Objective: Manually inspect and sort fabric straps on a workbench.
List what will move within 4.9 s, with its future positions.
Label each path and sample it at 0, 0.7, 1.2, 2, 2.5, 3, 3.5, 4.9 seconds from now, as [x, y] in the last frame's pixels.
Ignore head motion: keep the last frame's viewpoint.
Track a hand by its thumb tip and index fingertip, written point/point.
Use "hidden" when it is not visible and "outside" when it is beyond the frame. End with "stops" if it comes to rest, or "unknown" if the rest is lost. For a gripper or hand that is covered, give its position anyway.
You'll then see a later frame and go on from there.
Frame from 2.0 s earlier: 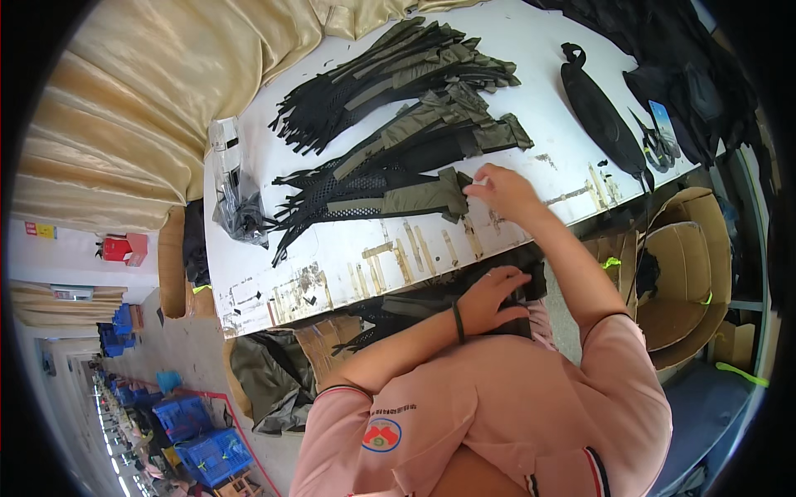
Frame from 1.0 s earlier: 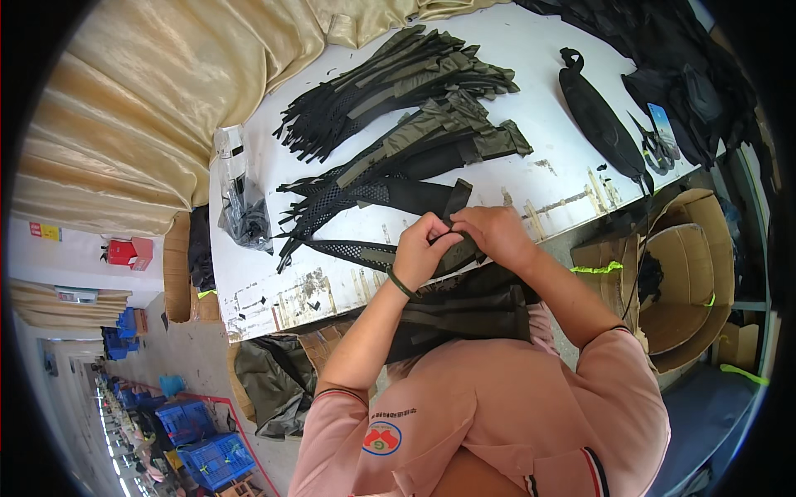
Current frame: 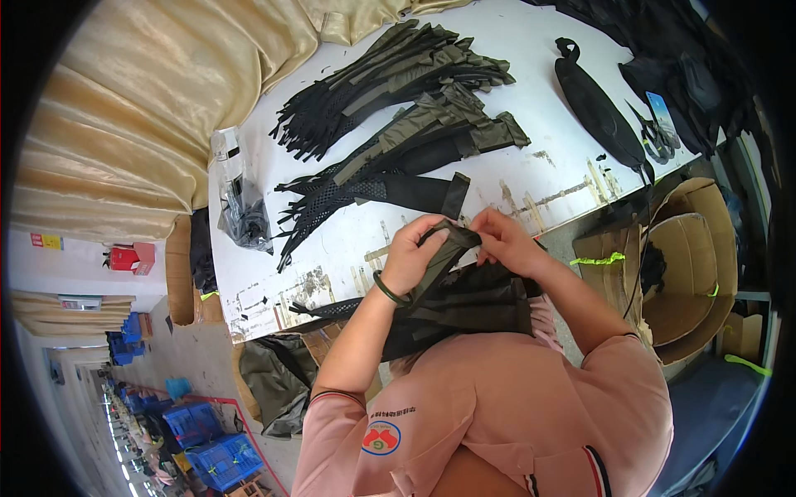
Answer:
olive and black mesh strap: [429, 273] [430, 303] hidden hidden hidden hidden hidden hidden
olive and black mesh strap: [400, 190] [400, 190] [394, 212] [393, 240] [395, 248] [392, 237] [391, 238] [431, 286]
left hand: [446, 235]/[455, 227] [519, 294]/[518, 279] [449, 243]/[455, 218] [460, 248]/[452, 248] [466, 249]/[459, 248] [449, 236]/[456, 229] [458, 234]/[463, 241] [344, 308]/[330, 295]
right hand: [479, 238]/[476, 234] [464, 201]/[469, 189] [469, 220]/[471, 218] [463, 230]/[469, 226] [466, 224]/[470, 237] [481, 242]/[476, 241] [472, 243]/[469, 226] [547, 267]/[537, 272]

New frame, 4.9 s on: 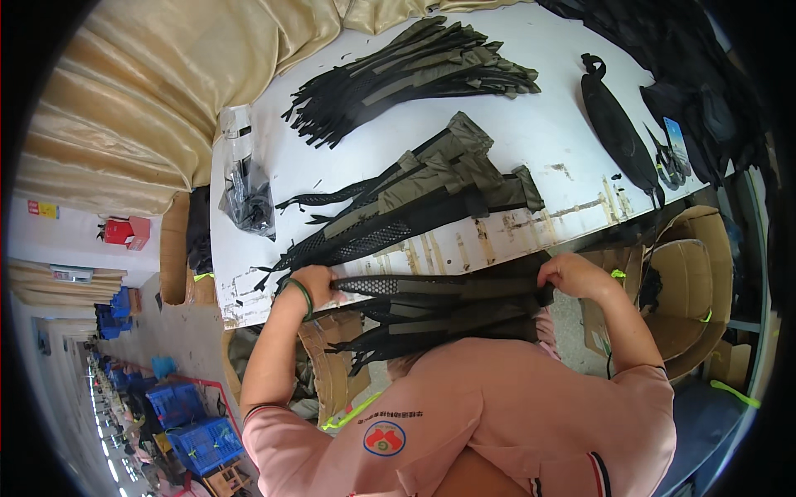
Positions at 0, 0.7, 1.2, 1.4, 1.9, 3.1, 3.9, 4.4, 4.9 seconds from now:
olive and black mesh strap: [398, 196] [408, 187] [376, 222] [375, 253] [459, 273] [432, 280] [434, 273] [443, 278] [485, 297]
left hand: [346, 304]/[332, 288] [406, 203]/[400, 188] [451, 207]/[446, 204] [454, 222]/[445, 219] [471, 260]/[462, 254] [446, 248]/[456, 233] [445, 230]/[454, 241] [457, 234]/[467, 245] [475, 315]/[481, 291]
right hand: [553, 279]/[543, 283] [445, 236]/[434, 195] [455, 215]/[462, 185] [462, 218]/[463, 201] [478, 218]/[484, 222] [481, 256]/[484, 255] [493, 243]/[497, 232] [495, 237]/[494, 219] [533, 241]/[539, 226]

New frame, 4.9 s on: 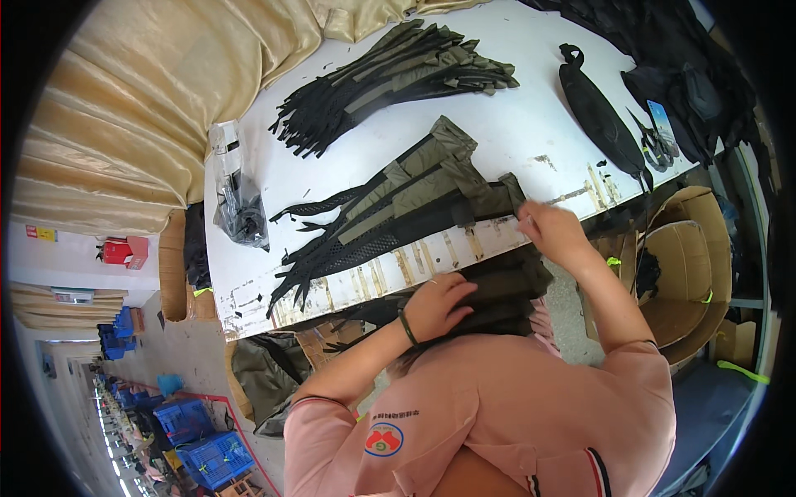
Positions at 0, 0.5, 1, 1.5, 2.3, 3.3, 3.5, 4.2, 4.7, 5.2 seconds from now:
olive and black mesh strap: [408, 199] [404, 210] [382, 276] [382, 273] [430, 289] [437, 279] [441, 286] [431, 302] hidden hidden
olive and black mesh strap: hidden hidden hidden [407, 205] [407, 205] [407, 205] [407, 205] [407, 205] [404, 213] [383, 280]
left hand: [469, 311]/[473, 287] [456, 274]/[456, 257] [460, 238]/[447, 233] [460, 252]/[455, 248] [446, 247]/[459, 237] [453, 241]/[461, 248] [470, 265]/[474, 257] [481, 312]/[490, 277] [453, 255]/[452, 236] [460, 240]/[449, 234]
right hand: [521, 234]/[526, 219] [459, 180]/[466, 173] [467, 218]/[472, 217] [466, 233]/[469, 241] [477, 257]/[459, 259] [489, 232]/[497, 228] [479, 249]/[489, 245] [542, 254]/[542, 236] [473, 182]/[470, 167] [469, 229]/[470, 216]

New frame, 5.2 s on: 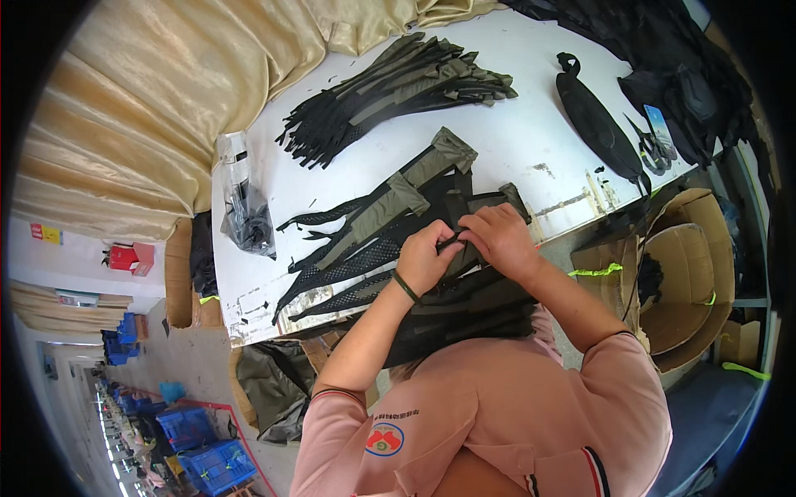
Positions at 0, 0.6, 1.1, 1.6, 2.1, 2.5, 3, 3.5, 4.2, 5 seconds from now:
olive and black mesh strap: [386, 286] [383, 285] [425, 287] [431, 285] [457, 293] [441, 322] hidden hidden hidden hidden
olive and black mesh strap: [367, 221] [367, 221] [367, 221] [367, 221] [367, 221] [365, 225] [368, 264] [372, 273] [369, 270] [425, 288]
left hand: [460, 247]/[449, 241] [460, 264]/[452, 262] [441, 250]/[452, 241] [456, 254]/[459, 253] [475, 258]/[480, 263] [402, 220]/[389, 196] [425, 237]/[421, 231] [446, 253]/[437, 251] [440, 255]/[448, 246] [445, 242]/[444, 256]
right hand: [469, 236]/[470, 223] [473, 238]/[475, 244] [467, 266]/[454, 262] [492, 229]/[497, 219] [489, 224]/[487, 217] [461, 241]/[466, 233] [442, 222]/[445, 197] [459, 223]/[465, 223] [468, 262]/[452, 258] [468, 253]/[469, 238]

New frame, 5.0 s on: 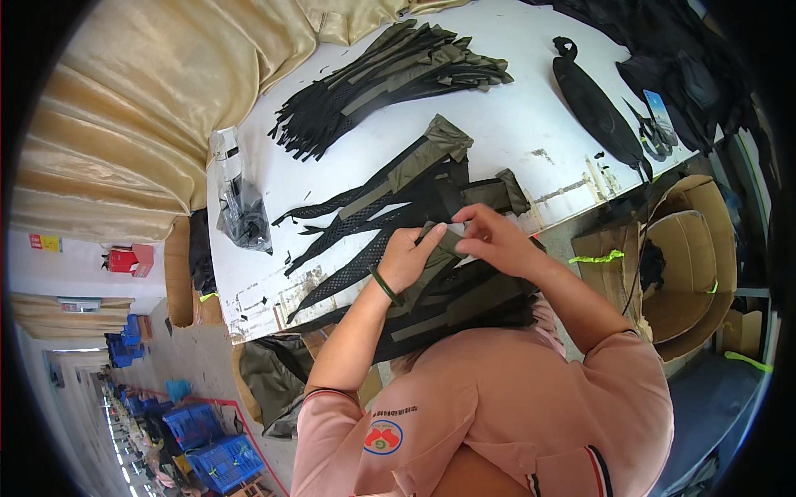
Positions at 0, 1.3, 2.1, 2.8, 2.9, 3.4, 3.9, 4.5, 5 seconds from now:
olive and black mesh strap: [367, 255] [423, 277] [424, 286] [370, 284] [372, 282] [418, 277] [409, 289] [432, 297] hidden
olive and black mesh strap: hidden [429, 212] [429, 212] [429, 212] [429, 212] [429, 212] [429, 212] [433, 210] [396, 238]
left hand: [442, 231]/[442, 245] [445, 236]/[437, 237] [450, 253]/[437, 252] [444, 262]/[435, 260] [449, 259]/[440, 255] [426, 239]/[434, 231] [437, 246]/[442, 241] [482, 295]/[475, 275] [469, 228]/[463, 211]
right hand: [466, 241]/[467, 226] [458, 224]/[447, 206] [458, 241]/[460, 231] [465, 231]/[468, 235] [463, 236]/[464, 243] [461, 263]/[446, 257] [493, 204]/[491, 197] [513, 208]/[522, 190] [483, 214]/[487, 211]

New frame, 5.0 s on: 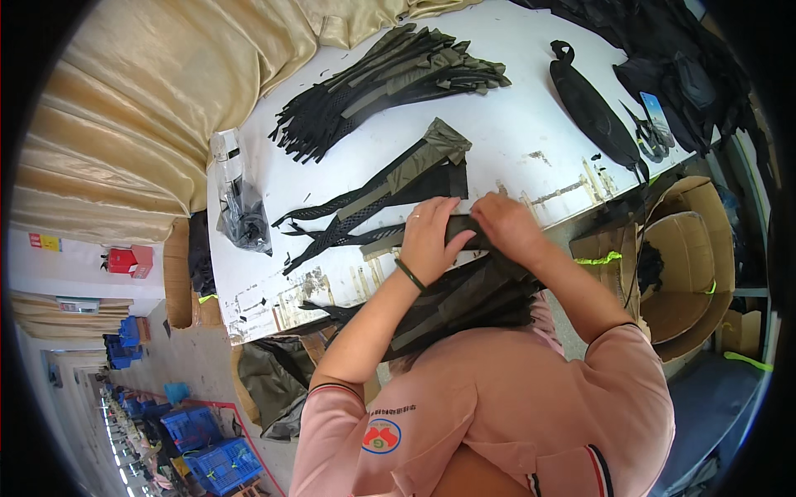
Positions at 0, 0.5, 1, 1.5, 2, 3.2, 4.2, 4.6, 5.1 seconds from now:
olive and black mesh strap: [396, 239] [397, 271] [421, 258] [421, 271] [419, 275] [440, 288] hidden hidden hidden
olive and black mesh strap: [383, 189] [383, 189] [383, 189] [383, 189] [383, 189] [382, 180] [430, 243] [400, 254] [397, 270]
left hand: [468, 229]/[461, 213] [471, 270]/[463, 269] [445, 247]/[449, 238] [442, 242]/[447, 230] [434, 225]/[445, 238] [371, 211]/[363, 198] [390, 260]/[387, 248] [470, 237]/[467, 219] [469, 235]/[459, 229]
right hand: [481, 215]/[485, 212] [514, 192]/[519, 196] [471, 236]/[462, 234] [469, 242]/[471, 238] [478, 219]/[477, 205] [508, 263]/[509, 243] [489, 225]/[490, 204] [485, 239]/[489, 215] [484, 226]/[480, 217]

